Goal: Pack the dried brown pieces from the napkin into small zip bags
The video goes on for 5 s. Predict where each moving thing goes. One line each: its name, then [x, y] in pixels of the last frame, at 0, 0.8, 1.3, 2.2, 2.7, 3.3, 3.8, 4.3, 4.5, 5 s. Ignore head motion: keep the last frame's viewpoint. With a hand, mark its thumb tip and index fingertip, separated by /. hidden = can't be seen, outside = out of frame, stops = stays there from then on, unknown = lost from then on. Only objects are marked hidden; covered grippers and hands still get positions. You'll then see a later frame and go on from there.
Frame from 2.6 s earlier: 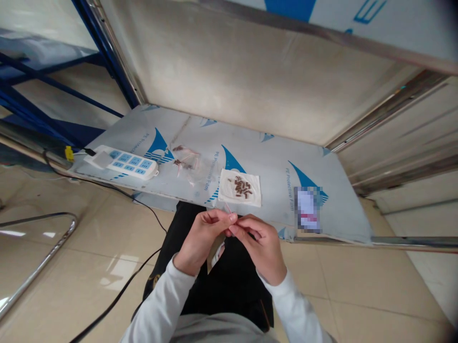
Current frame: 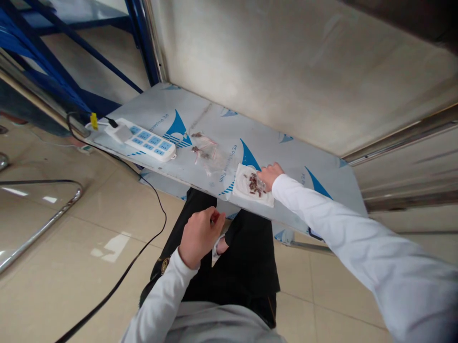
small clear zip bag: [260, 180] [216, 164] stops
small clear zip bag: [207, 147] [207, 147] [206, 144] [206, 136] [238, 201] [250, 212] [260, 220] [271, 207] [270, 186] [256, 177]
left hand: [224, 214]/[220, 224] [210, 212]/[208, 223] [197, 208]/[196, 219] [195, 210]/[194, 220] [242, 192]/[238, 197] [260, 209]/[252, 217] [262, 218]/[259, 229] [269, 204]/[257, 215] [242, 202]/[234, 218] [223, 202]/[217, 217]
right hand: [266, 187]/[259, 179] [209, 143]/[212, 136] [212, 143]/[214, 143] [213, 129]/[212, 127] [245, 213]/[235, 214] [255, 219]/[245, 219] [261, 237]/[276, 205] [268, 217]/[271, 202] [266, 194]/[267, 185] [261, 177]/[257, 179]

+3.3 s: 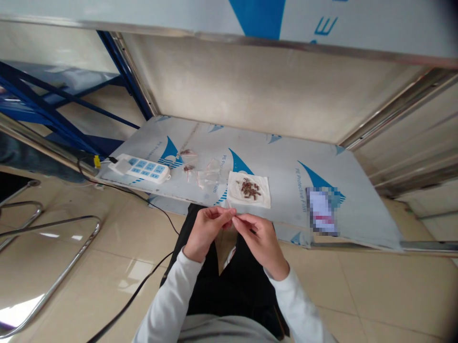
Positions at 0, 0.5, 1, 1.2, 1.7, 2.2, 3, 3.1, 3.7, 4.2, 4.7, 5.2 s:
small clear zip bag: [232, 215] [243, 222] [255, 208] [260, 187] [247, 182] [242, 168] [210, 169] stops
small clear zip bag: [192, 171] [192, 171] [192, 171] [192, 171] [192, 171] [192, 171] [192, 171] [192, 171] [197, 161] [202, 164] [197, 166] [197, 165]
left hand: [238, 211]/[235, 220] [243, 219]/[242, 230] [247, 204]/[240, 217] [224, 208]/[222, 224] [208, 210]/[207, 225] [201, 210]/[202, 225] [176, 217]/[178, 233] [175, 218]/[178, 234] [186, 213]/[188, 227] [200, 209]/[203, 206] [207, 190]/[206, 184] [180, 177]/[201, 177]
right hand: [234, 221]/[227, 222] [244, 238]/[255, 204] [255, 218]/[256, 203] [257, 196]/[257, 187] [250, 180]/[248, 183] [242, 178]/[242, 165] [193, 169]/[191, 166] [192, 167]/[192, 167] [198, 157]/[198, 156] [205, 153]/[207, 154] [201, 155]/[203, 156] [208, 162]/[205, 161]

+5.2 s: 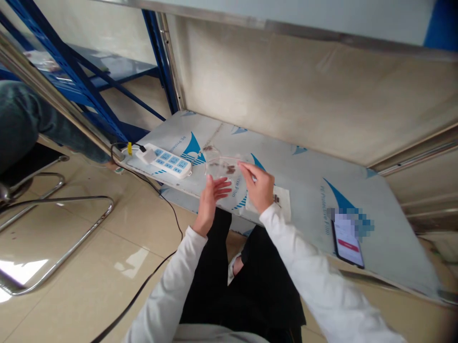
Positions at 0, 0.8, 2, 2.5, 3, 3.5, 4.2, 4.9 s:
small clear zip bag: [229, 168] [273, 230] [282, 257] [286, 256] [278, 195] [271, 189] [265, 183] [225, 182]
left hand: [212, 177]/[228, 180] [277, 231]/[274, 232] [278, 247]/[278, 258] [284, 247]/[278, 251] [246, 233]/[242, 245] [236, 229]/[234, 240] [233, 227]/[232, 238] [225, 223]/[227, 235]
right hand: [242, 167]/[236, 164] [283, 242]/[276, 227] [275, 316]/[291, 235] [275, 268]/[283, 244] [279, 204]/[279, 192] [282, 199]/[272, 188] [262, 194]/[259, 177] [213, 163]/[221, 160]

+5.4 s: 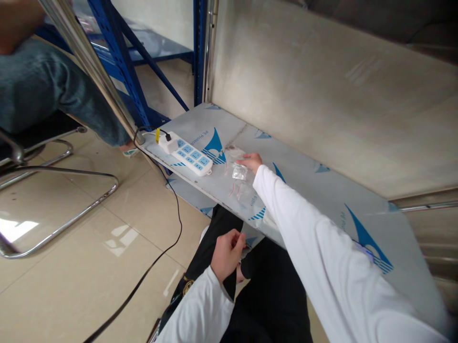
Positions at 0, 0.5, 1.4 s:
left hand: [246, 233]/[245, 247] [247, 235]/[246, 248] [292, 230]/[286, 241]

